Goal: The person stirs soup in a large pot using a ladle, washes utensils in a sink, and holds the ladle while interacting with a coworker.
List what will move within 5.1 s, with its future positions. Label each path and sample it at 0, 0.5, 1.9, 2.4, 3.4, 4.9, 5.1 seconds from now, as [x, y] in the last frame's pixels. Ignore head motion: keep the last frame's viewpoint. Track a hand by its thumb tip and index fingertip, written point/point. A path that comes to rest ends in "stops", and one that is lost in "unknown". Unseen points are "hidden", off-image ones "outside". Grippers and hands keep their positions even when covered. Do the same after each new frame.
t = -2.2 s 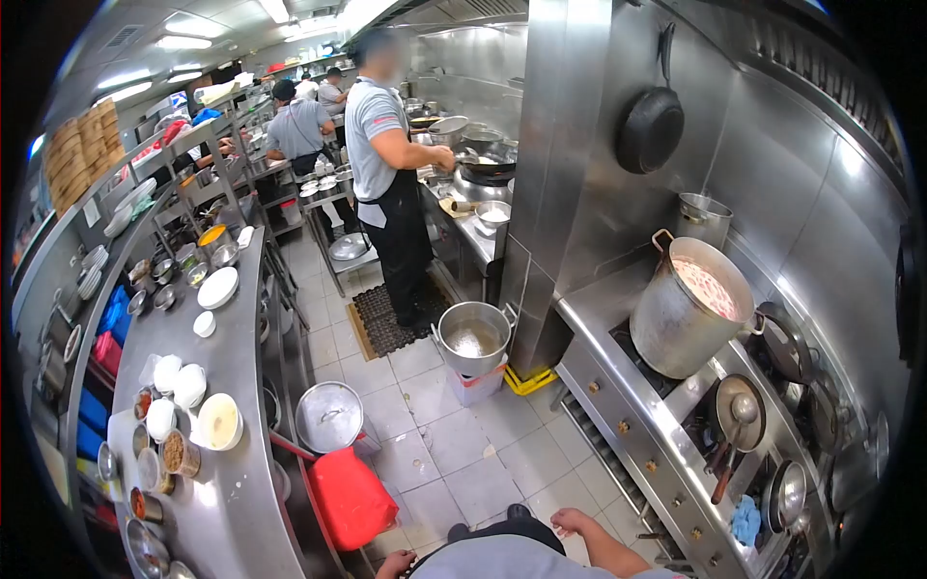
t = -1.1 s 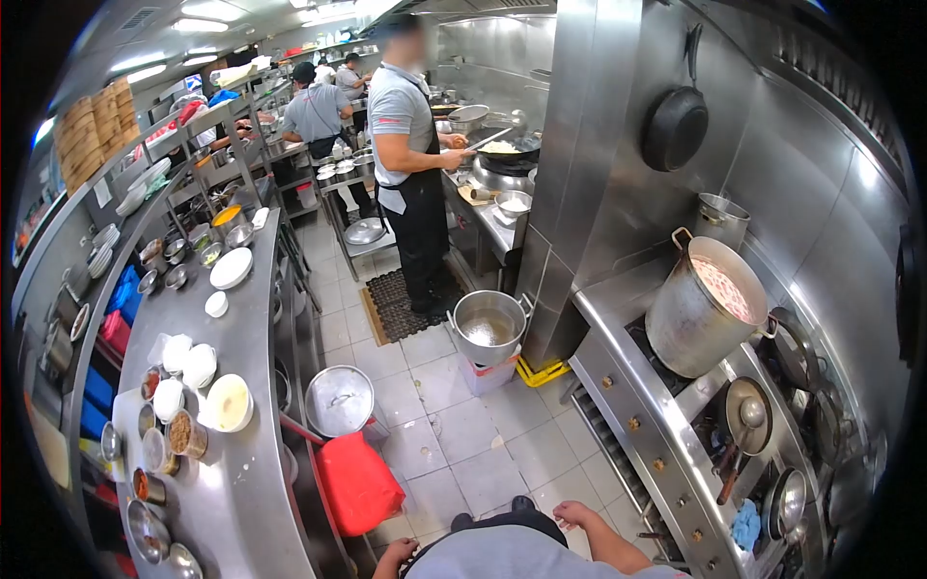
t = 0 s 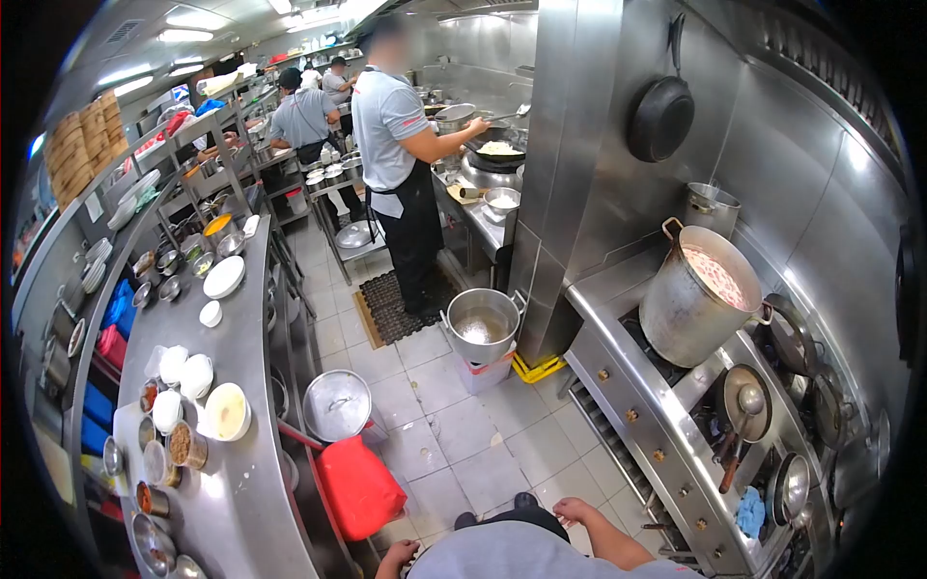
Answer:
left hand: [420, 542]/[417, 542] [423, 541]/[421, 543] [423, 542]/[420, 545] [421, 543]/[420, 544] [423, 542]/[421, 545] [544, 526]/[543, 521] [523, 510]/[522, 506]
right hand: [554, 507]/[554, 511] [555, 507]/[556, 509] [555, 508]/[556, 509] [555, 509]/[553, 511] [557, 508]/[558, 513] outside outside

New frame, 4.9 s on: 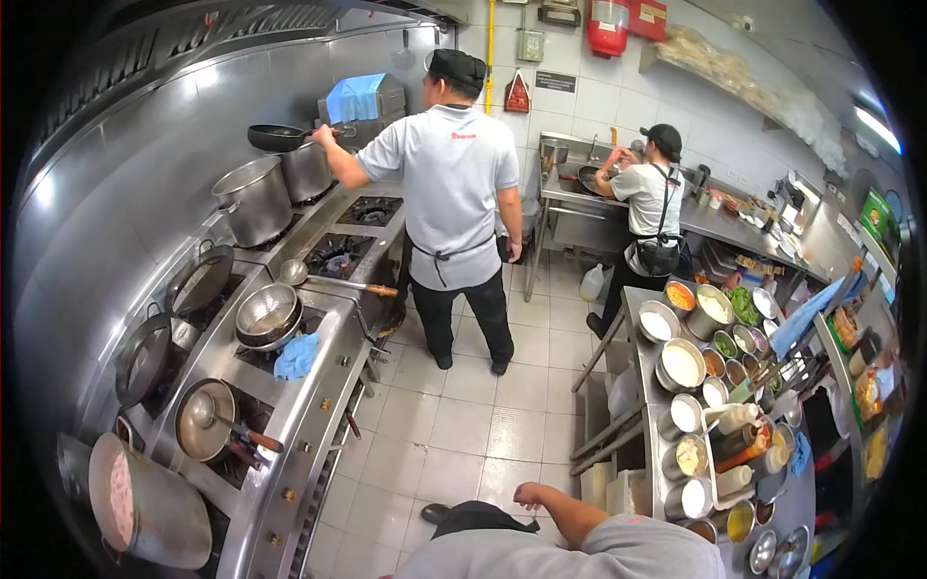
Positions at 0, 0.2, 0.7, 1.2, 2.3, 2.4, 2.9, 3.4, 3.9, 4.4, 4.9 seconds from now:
left hand: [421, 560]/[418, 559] outside outside outside outside outside outside outside outside stops
right hand: [513, 497]/[515, 500] [523, 520]/[525, 523] [525, 521]/[528, 524] [514, 515]/[516, 517] [518, 520]/[518, 518] [514, 518]/[515, 520] [509, 524]/[511, 523] [506, 537]/[506, 534] stops

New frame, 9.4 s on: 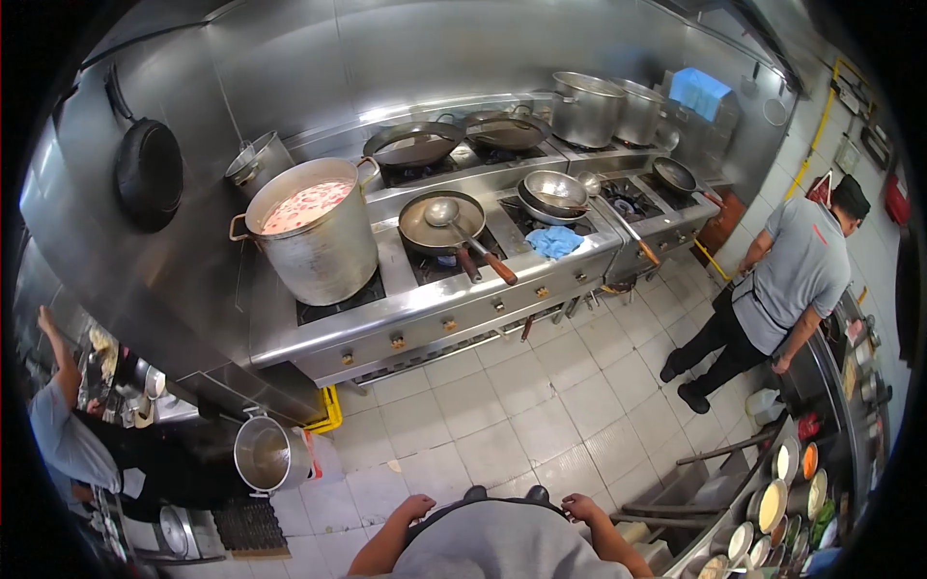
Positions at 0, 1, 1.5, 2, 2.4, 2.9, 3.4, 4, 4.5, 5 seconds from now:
long steel ladle with wooden handle: [471, 242] [471, 242] [471, 242] [473, 238] [455, 169] [347, 163] [325, 182] [358, 140] [329, 164] [358, 147]
left hand: [435, 500]/[433, 501] [497, 458]/[486, 460] [505, 456]/[497, 458] [456, 491]/[459, 494] [450, 513]/[451, 517] [432, 491]/[434, 493] unknown
right hand: [562, 502]/[563, 500] [602, 485]/[595, 499] [568, 307]/[557, 316] [496, 262]/[491, 259] [509, 220]/[499, 199] [386, 149]/[372, 142] [374, 137]/[357, 142] [407, 107]/[390, 102] [355, 128]/[344, 132] [397, 97]/[379, 99]

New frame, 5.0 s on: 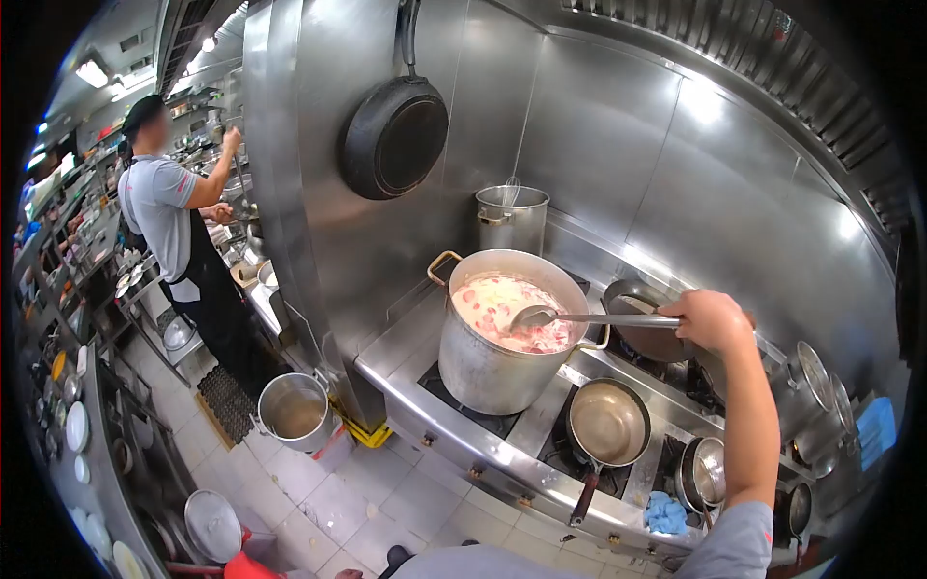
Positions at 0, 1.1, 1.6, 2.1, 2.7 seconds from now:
long steel ladle with wooden handle: [608, 318] hidden hidden [581, 336] [576, 334]

